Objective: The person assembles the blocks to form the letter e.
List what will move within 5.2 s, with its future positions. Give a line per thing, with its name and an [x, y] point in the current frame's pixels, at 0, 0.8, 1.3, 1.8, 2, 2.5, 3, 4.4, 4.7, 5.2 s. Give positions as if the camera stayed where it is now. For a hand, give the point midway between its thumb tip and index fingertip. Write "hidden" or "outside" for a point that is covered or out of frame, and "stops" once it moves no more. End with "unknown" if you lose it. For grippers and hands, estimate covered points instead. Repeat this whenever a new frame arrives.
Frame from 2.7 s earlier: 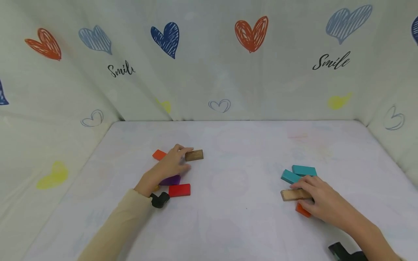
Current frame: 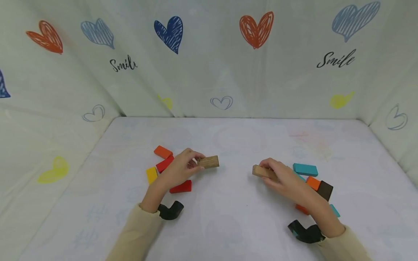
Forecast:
darker brown wooden block: [208, 162] [219, 169] [220, 168] stops
light wooden block: [265, 173] [246, 165] stops
left hand: [202, 165] [213, 170] [215, 169] stops
right hand: [260, 174] [242, 166] [246, 166] [244, 169] [243, 169] [242, 169] [242, 169] [304, 175] [313, 180] [310, 185]

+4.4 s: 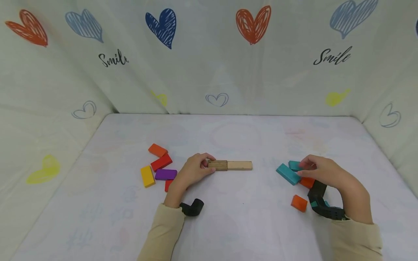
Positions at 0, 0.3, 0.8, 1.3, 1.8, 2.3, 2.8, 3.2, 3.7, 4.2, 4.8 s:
small orange block: [308, 182] [308, 182] [306, 179] [306, 178] [306, 170] [297, 163] [284, 161] [271, 162] [262, 165] [259, 165] [258, 166]
right hand: [299, 172] [307, 178] [305, 182] [305, 181] [304, 174] [294, 164] [278, 162] [267, 164] [262, 165] [259, 165] [257, 166]

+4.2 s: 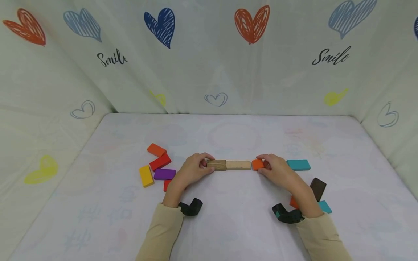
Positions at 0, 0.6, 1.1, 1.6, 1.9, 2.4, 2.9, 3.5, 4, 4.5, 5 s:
right hand: [257, 165] [256, 166] [256, 166] [256, 166] [256, 165] [267, 161] [277, 162] [282, 170] stops

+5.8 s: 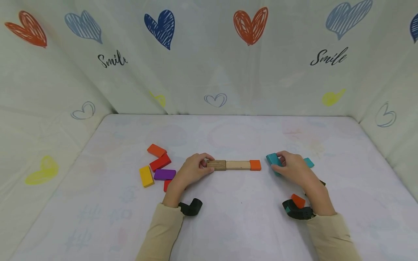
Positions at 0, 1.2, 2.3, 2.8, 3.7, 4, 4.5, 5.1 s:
long teal block: [275, 163] [263, 151] [259, 151] stops
right hand: [274, 162] [264, 148] [263, 150] [263, 150] [267, 149] [277, 147] [293, 154] [303, 162]

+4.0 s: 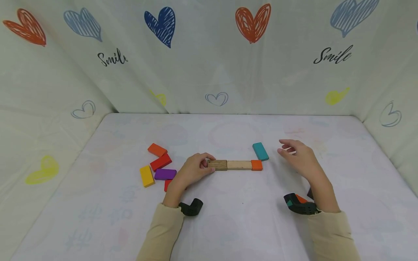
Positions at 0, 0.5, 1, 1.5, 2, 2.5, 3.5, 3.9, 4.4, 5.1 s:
teal rectangular block: [305, 165] [305, 165] [305, 165] [304, 165] [305, 166] [302, 162] [287, 160] [283, 155] [265, 141] [251, 134]
right hand: [279, 147] [295, 154] [305, 163] [305, 168] [305, 167] [302, 163] [286, 161] [283, 156] [265, 142] [251, 134]

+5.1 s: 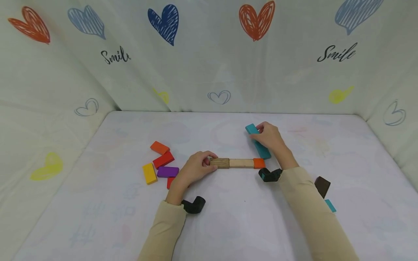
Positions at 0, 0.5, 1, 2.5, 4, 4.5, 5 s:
right hand: [254, 132] [249, 134] [251, 134] [251, 134] [310, 172] [321, 183] [325, 189]

